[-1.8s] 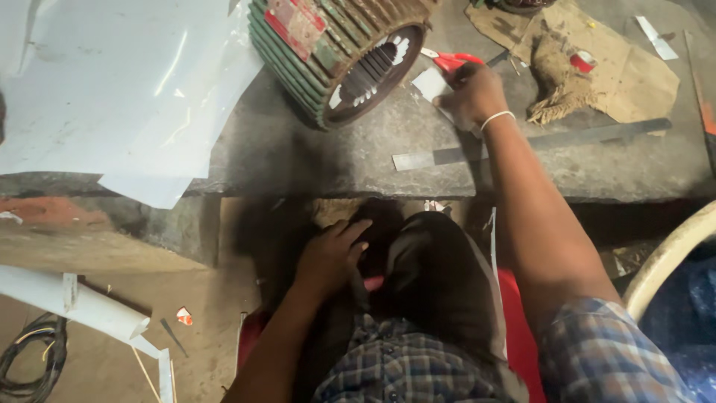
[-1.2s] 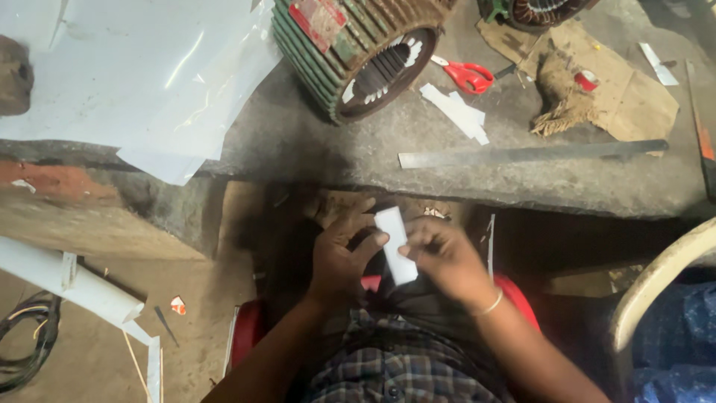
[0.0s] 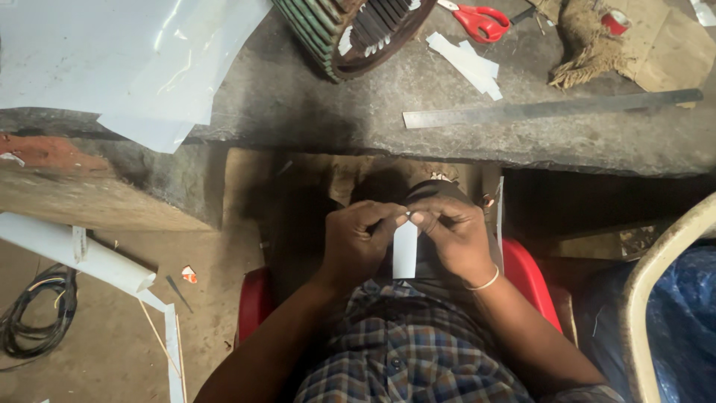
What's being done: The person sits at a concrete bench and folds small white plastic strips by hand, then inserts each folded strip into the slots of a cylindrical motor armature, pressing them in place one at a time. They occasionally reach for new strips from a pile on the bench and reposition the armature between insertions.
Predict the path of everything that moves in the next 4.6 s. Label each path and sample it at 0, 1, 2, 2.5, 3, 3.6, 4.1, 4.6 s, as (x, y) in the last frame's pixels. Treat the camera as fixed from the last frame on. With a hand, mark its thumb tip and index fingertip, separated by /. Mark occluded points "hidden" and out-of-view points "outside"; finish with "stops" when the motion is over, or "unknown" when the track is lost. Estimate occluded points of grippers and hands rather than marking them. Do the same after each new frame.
white plastic strip: (405, 246) (396, 233) (435, 202) (407, 249) (409, 254) (407, 254) (401, 237) (399, 244)
left hand: (403, 215)/(403, 209) (402, 223)/(402, 222) (388, 213)/(391, 206) (404, 224)/(404, 214) (401, 226)/(401, 216) (405, 223)/(406, 220) (404, 225)/(402, 219) (399, 228)/(402, 227)
right hand: (413, 217)/(407, 213) (415, 216)/(412, 217) (447, 196)/(458, 174) (414, 226)/(413, 219) (413, 228)/(412, 222) (413, 224)/(412, 224) (415, 221)/(416, 224) (416, 219)/(409, 225)

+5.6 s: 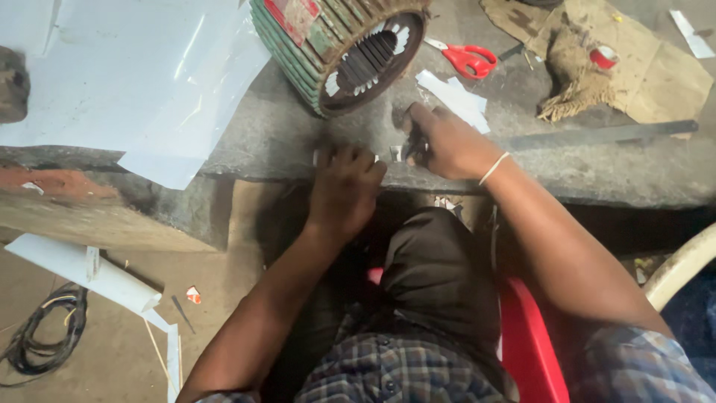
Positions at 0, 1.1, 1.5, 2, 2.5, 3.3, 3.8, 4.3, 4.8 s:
white plastic strip: (349, 158) (372, 164) (381, 173) (377, 172) (399, 172) (392, 176) (391, 173) (362, 193) (406, 226)
long steel ruler: (548, 140) (556, 150) (555, 152) (551, 157) (579, 165) (563, 161) (556, 152) (558, 161) (564, 165)
left hand: (377, 179)/(377, 172) (402, 200)/(407, 169) (404, 206)/(411, 179) (397, 198)/(396, 172) (388, 193)/(399, 178) (414, 214)/(423, 185) (408, 203)/(411, 182) (399, 224)/(404, 206) (410, 237)/(402, 218)
right hand: (412, 159)/(414, 124) (419, 168)/(409, 152) (416, 161)/(407, 144) (420, 182)/(409, 159) (443, 159)/(442, 144) (428, 172)/(420, 154) (423, 170)/(416, 153) (428, 179)/(428, 159) (415, 250)/(410, 235)

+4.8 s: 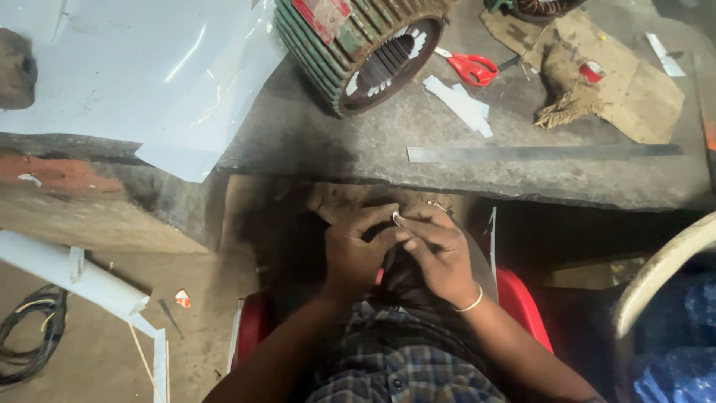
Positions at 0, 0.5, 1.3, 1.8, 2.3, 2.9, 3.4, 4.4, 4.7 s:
white plastic strip: (396, 217) (419, 175) (405, 90) hidden hidden hidden hidden hidden hidden
white plastic strip: hidden hidden hidden hidden hidden hidden hidden (466, 89) (487, 116)
left hand: (400, 227)/(392, 209) (393, 220)/(378, 186) (394, 232)/(399, 219) (392, 231)/(397, 219) (385, 234)/(389, 221) (376, 252)/(378, 237) (359, 250)/(368, 236) (383, 237)/(386, 224) (390, 222)/(390, 209)
right hand: (405, 240)/(400, 226) (413, 188)/(421, 163) (410, 91)/(416, 85) (399, 95)/(413, 74) (398, 99)/(406, 92) (394, 100)/(397, 90) (451, 68)/(454, 70) (466, 88)/(477, 85) (491, 105)/(497, 81)

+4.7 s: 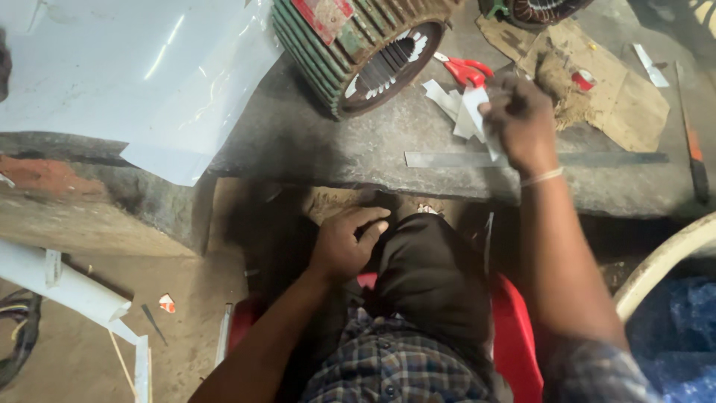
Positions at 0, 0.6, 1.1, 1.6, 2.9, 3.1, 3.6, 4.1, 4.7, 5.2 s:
white plastic strip: (481, 119) (400, 257) (394, 269) (394, 271) (386, 268) (401, 256) (385, 260) (419, 261) (400, 277) (401, 277)
left hand: (384, 225)/(384, 211) (392, 240)/(391, 225) (391, 238)/(390, 228) (394, 240)/(396, 234) (394, 250)/(396, 248) (394, 256)/(396, 253) (385, 250)/(386, 246) (387, 243)/(388, 226) (395, 244)/(395, 233) (395, 246)/(398, 238)
right hand: (485, 107)/(491, 84) (401, 248)/(400, 230) (397, 243)/(399, 236) (404, 246)/(401, 238) (410, 249)/(403, 250) (408, 251)/(404, 252) (402, 248)/(398, 245) (424, 238)/(429, 218) (401, 250)/(403, 244) (407, 244)/(402, 243)

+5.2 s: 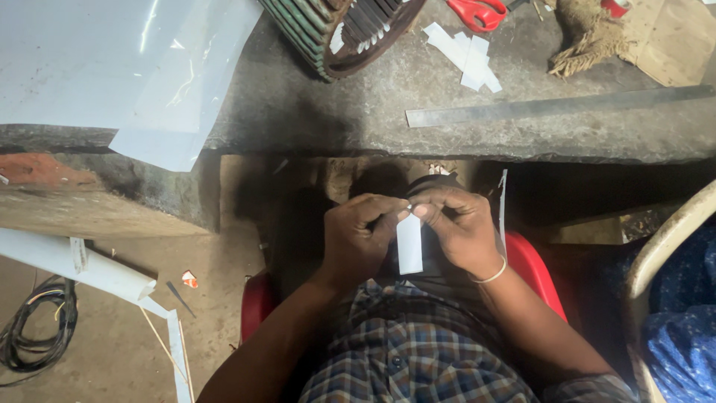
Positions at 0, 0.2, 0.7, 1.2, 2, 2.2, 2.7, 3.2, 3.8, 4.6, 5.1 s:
white plastic strip: (409, 242) (407, 243) (403, 219) (398, 228) (348, 129) (352, 130) (362, 130) (366, 125) (367, 121) (373, 124) (376, 131)
left hand: (401, 210)/(404, 202) (402, 211)/(404, 205) (400, 213)/(400, 207) (401, 223)/(400, 217) (383, 154)/(383, 143) (397, 179)/(385, 141) (386, 164)/(399, 136) (383, 158)/(397, 131) (384, 153)/(381, 129) (409, 170)/(402, 131) (391, 167)/(405, 138)
right hand: (414, 207)/(410, 206) (413, 209)/(411, 211) (413, 210)/(413, 211) (415, 213)/(411, 216) (412, 131)/(411, 97) (422, 125)/(421, 108) (411, 139)/(398, 117) (402, 103)/(394, 90) (415, 145)/(404, 132) (419, 121)/(418, 110) (413, 127)/(402, 107)

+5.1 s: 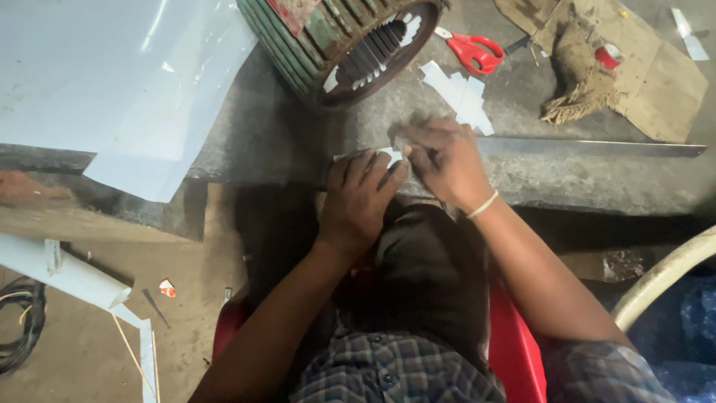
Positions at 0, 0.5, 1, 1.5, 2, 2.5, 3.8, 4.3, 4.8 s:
white plastic strip: (371, 156) (369, 154) (376, 185) (384, 218) (409, 184) (439, 57) (437, 46) hidden hidden
left hand: (384, 192)/(400, 164) (381, 185)/(388, 161) (370, 212)/(378, 199) (387, 227)/(381, 208) (381, 219)/(368, 181) (385, 216)/(387, 196) (390, 224)/(393, 207) (387, 225)/(389, 206) (387, 229)/(390, 208)
right hand: (409, 153)/(400, 133) (402, 147)/(394, 130) (415, 159)/(414, 139) (396, 235)/(392, 224) (402, 195)/(413, 172) (436, 60)/(440, 50) (436, 64)/(439, 63) (434, 63)/(436, 53) (434, 58)/(459, 22)

